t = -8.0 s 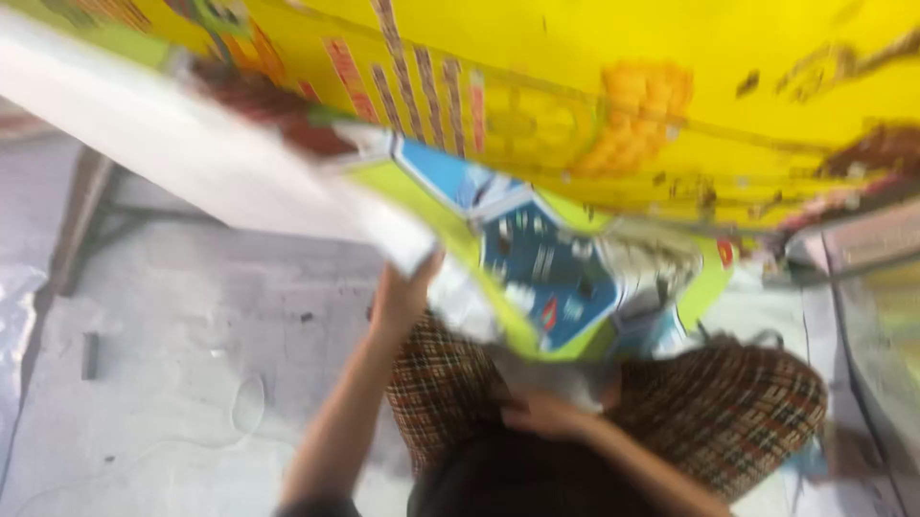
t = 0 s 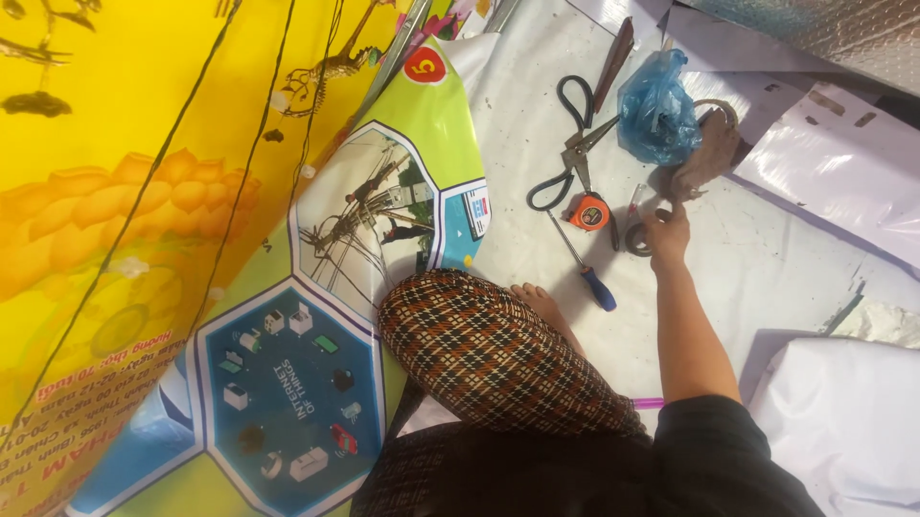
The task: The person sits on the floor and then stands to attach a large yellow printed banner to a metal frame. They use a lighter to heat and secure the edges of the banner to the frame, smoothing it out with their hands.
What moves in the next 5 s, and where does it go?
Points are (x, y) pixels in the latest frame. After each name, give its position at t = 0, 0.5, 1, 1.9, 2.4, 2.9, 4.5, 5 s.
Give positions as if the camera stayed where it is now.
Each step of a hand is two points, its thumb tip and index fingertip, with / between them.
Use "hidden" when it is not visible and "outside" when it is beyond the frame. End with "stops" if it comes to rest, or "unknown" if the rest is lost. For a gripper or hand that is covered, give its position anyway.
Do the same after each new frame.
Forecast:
yellow-green printed banner with hexagon pictures: (295, 359) (295, 359) (295, 359) (280, 382) (290, 378) (313, 442) (282, 399) outside
right hand: (647, 214)/(673, 198) (581, 211)/(583, 199) (571, 212)/(562, 180) (439, 310)/(422, 304) (465, 347)/(428, 328) (472, 358)/(446, 336) (429, 454)/(438, 447) outside

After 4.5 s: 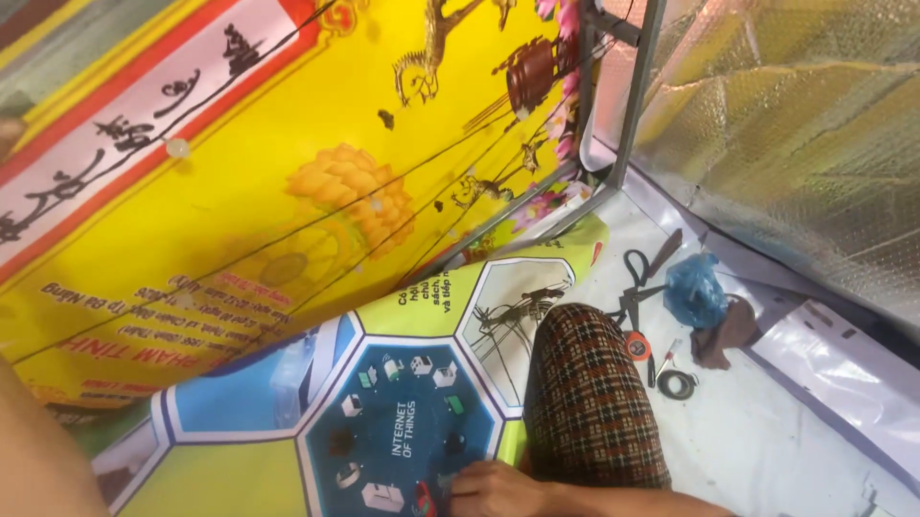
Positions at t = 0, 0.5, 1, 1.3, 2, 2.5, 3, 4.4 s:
yellow-green printed banner with hexagon pictures: (345, 416) (318, 210) outside (224, 296) (213, 303) (66, 164) outside outside
right hand: (456, 511)/(463, 509) (334, 212)/(338, 197) (322, 133)/(314, 111) (538, 253)/(532, 240) (616, 144)/(616, 156) (578, 93)/(579, 106) (259, 37)/outside (142, 93)/(48, 82)

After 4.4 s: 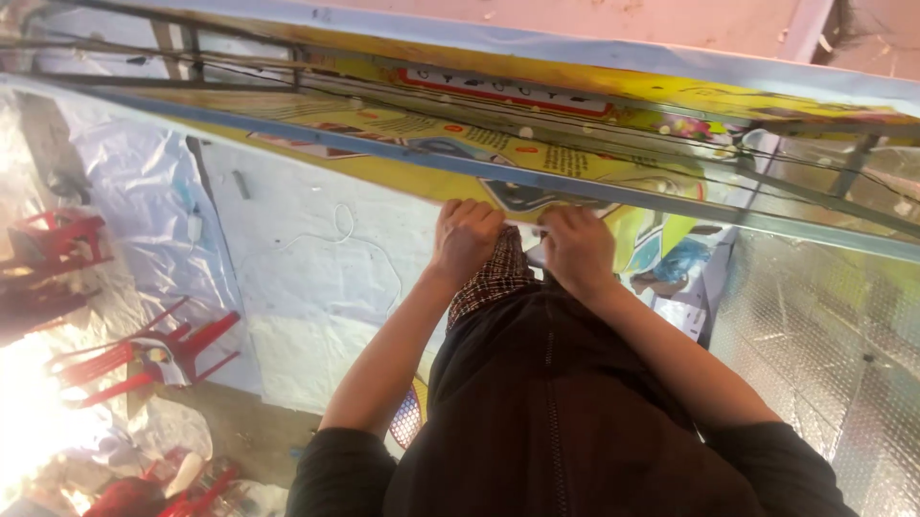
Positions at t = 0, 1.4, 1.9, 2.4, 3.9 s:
yellow-green printed banner with hexagon pictures: (446, 158) (503, 163) (486, 161) (487, 152) (491, 151)
left hand: (501, 211)/(497, 218) (550, 219)/(543, 224) (563, 251)/(552, 252) (543, 207)/(532, 216) (561, 189)/(554, 197)
right hand: (553, 237)/(544, 224) (687, 249)/(679, 252) (641, 290)/(644, 272) (696, 287)/(687, 286) (755, 221)/(781, 233)

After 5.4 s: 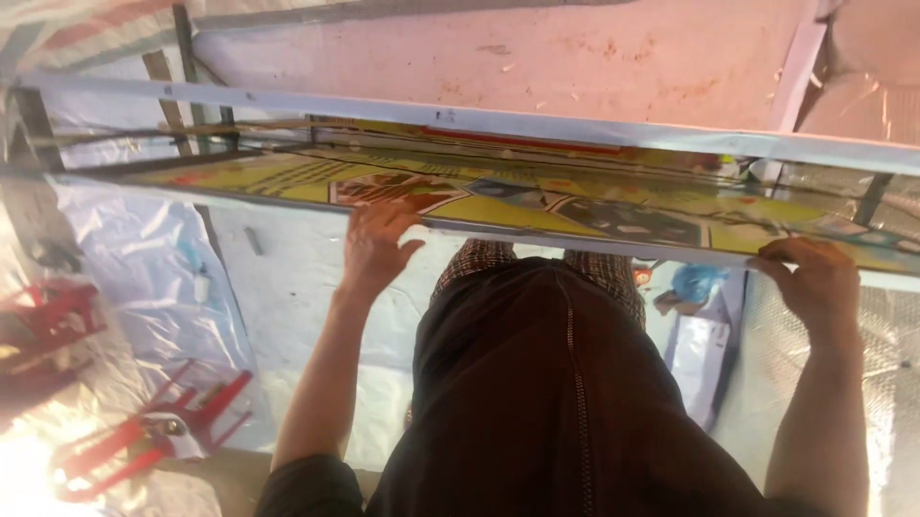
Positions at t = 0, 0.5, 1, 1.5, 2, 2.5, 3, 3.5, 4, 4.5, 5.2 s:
yellow-green printed banner with hexagon pictures: (496, 198) (485, 208) (472, 208) (461, 206) (453, 208) (444, 207) (419, 205) (413, 207) (409, 209) stops
left hand: (419, 244)/(419, 225) (413, 235)/(408, 229) (407, 232)/(408, 228) stops
right hand: (753, 263)/(761, 258) (672, 247)/(683, 229) (486, 253)/(500, 232) (465, 241)/(479, 234) (466, 239)/(483, 238) (454, 242)/(468, 230) (431, 235)/(420, 221) (428, 238)/(430, 226) (428, 240)/(422, 228) (424, 241)/(421, 226) (423, 235)/(423, 229)

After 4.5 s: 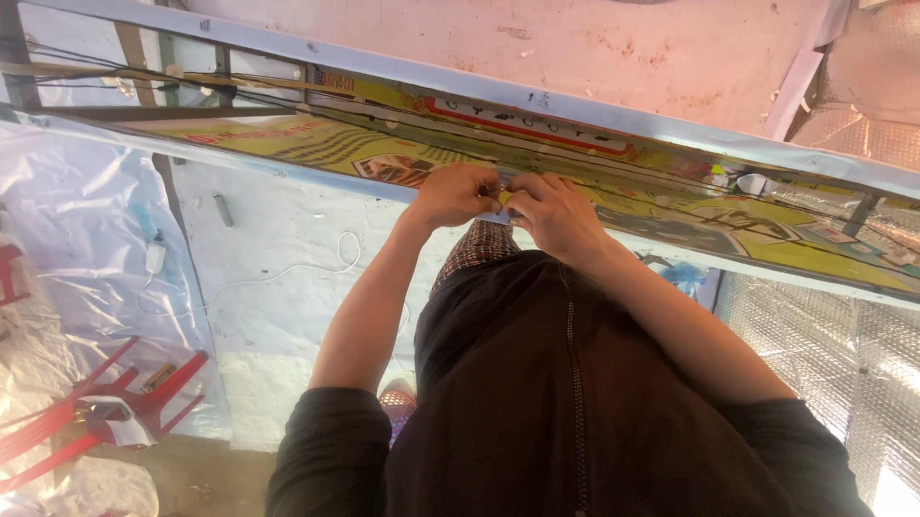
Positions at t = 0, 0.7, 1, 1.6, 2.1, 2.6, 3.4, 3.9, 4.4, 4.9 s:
yellow-green printed banner with hexagon pictures: (500, 187) (498, 184) (500, 186) (499, 186) (499, 189) (501, 186) (505, 188) (516, 186) (529, 183) (530, 170)
left hand: (495, 208)/(493, 204) (495, 206)/(493, 204) (496, 207)/(494, 202) (496, 206)/(495, 205) (495, 207)/(493, 205) (498, 207)/(496, 207) (498, 204)/(500, 199) (502, 207)/(502, 192) (526, 239)/(524, 234) (509, 191)/(511, 202)
right hand: (510, 220)/(512, 204) (513, 213)/(517, 208) (512, 212)/(520, 203) (517, 211)/(518, 208) (508, 206)/(519, 207) (517, 221)/(522, 207) (512, 213)/(526, 214) (534, 219)/(543, 215) (539, 209)/(553, 207) (519, 192)/(535, 191)

